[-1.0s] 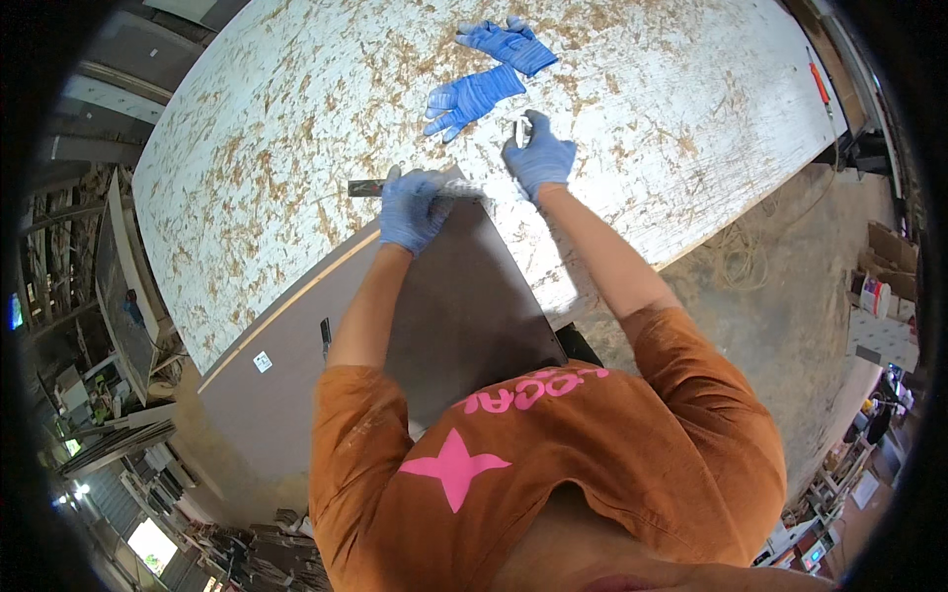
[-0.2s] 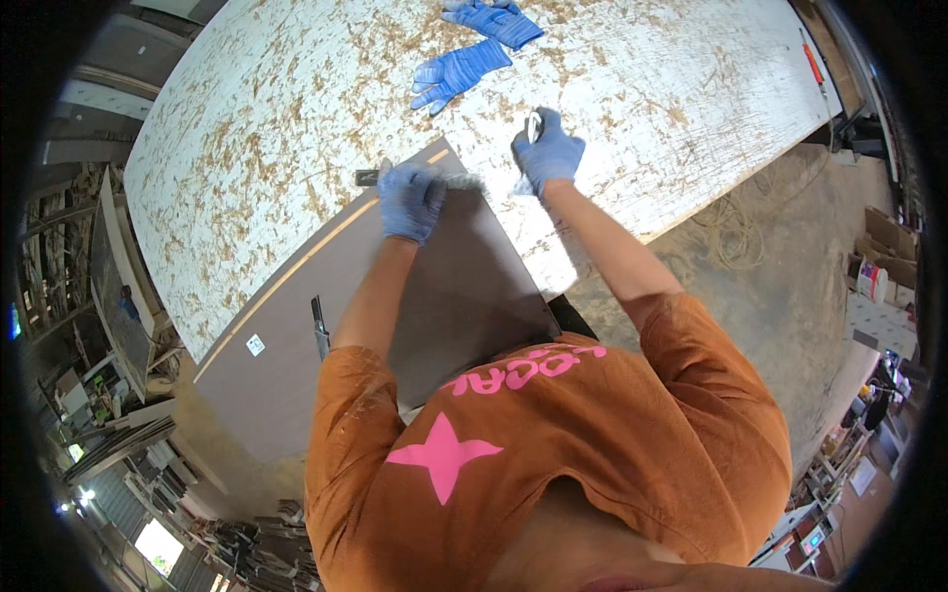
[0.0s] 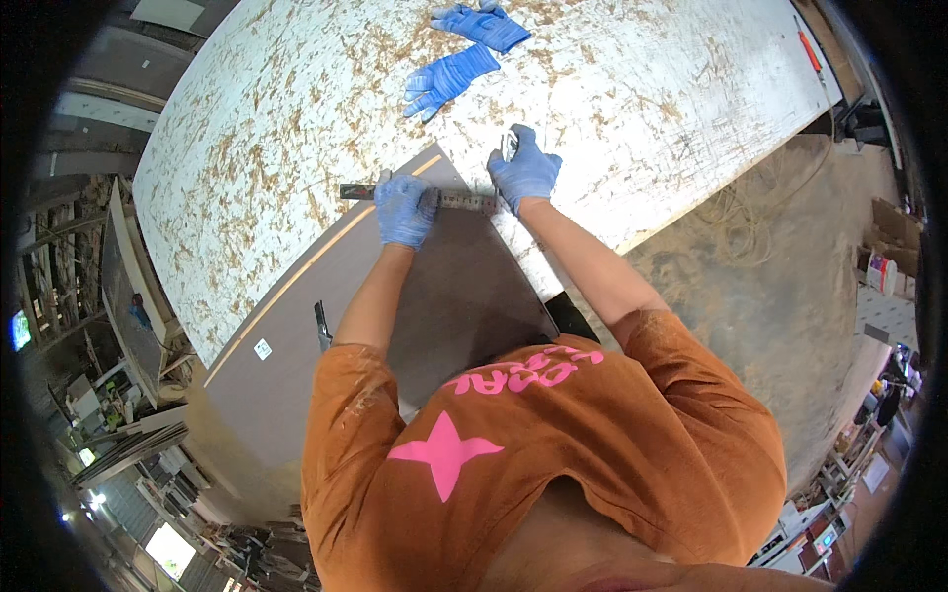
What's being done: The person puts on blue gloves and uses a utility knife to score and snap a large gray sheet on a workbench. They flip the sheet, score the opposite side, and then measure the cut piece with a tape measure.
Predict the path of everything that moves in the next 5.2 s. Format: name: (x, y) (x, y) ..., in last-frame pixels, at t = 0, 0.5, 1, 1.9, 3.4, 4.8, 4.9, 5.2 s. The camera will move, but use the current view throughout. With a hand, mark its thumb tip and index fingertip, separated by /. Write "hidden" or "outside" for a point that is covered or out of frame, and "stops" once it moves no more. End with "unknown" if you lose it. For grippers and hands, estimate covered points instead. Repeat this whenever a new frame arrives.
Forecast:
steel ruler: (419, 197) (433, 226) (452, 231) (490, 264) (515, 293) (548, 292) (547, 294) (545, 283)
small silver-white edge trimming tool: (508, 147) (512, 169) (554, 194) (592, 245) (605, 279) (605, 344) (605, 346) (594, 338)
left hand: (433, 190)/(428, 189) (440, 217)/(434, 209) (465, 228)/(463, 219) (510, 273)/(509, 267) (523, 294)/(506, 290) (544, 300)/(558, 287) stops
right hand: (498, 155)/(517, 132) (504, 178)/(523, 157) (542, 198)/(566, 178) (580, 249)/(606, 230) (591, 282)/(619, 265) (593, 333)/(603, 335) (592, 334)/(602, 336) (584, 327)/(589, 331)

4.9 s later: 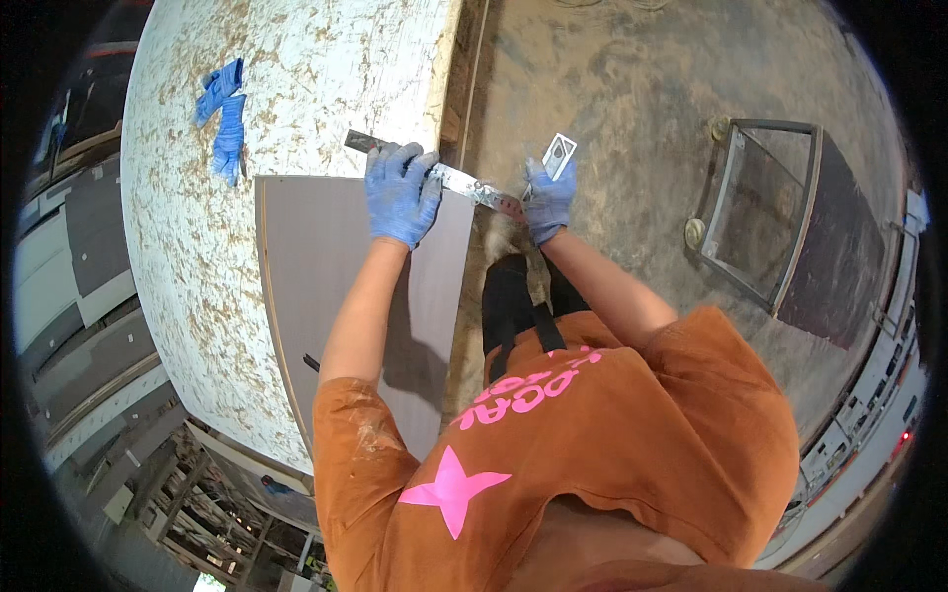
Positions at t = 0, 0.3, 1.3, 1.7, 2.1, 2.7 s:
steel ruler: (437, 172) (415, 166) (419, 204) (423, 220) (424, 241) (405, 277)
small silver-white edge trimming tool: (557, 158) (527, 161) (527, 228) (527, 256) (530, 270) (501, 281)
left hand: (435, 178)/(432, 157) (427, 175)/(424, 160) (448, 221)/(445, 210) (446, 238)/(442, 218) (445, 266)/(448, 249) (430, 293)/(431, 282)
right hand: (529, 161)/(544, 154) (501, 162)/(516, 160) (501, 219)/(518, 217) (502, 244)/(519, 239) (499, 265)/(522, 257) (475, 289)/(496, 273)

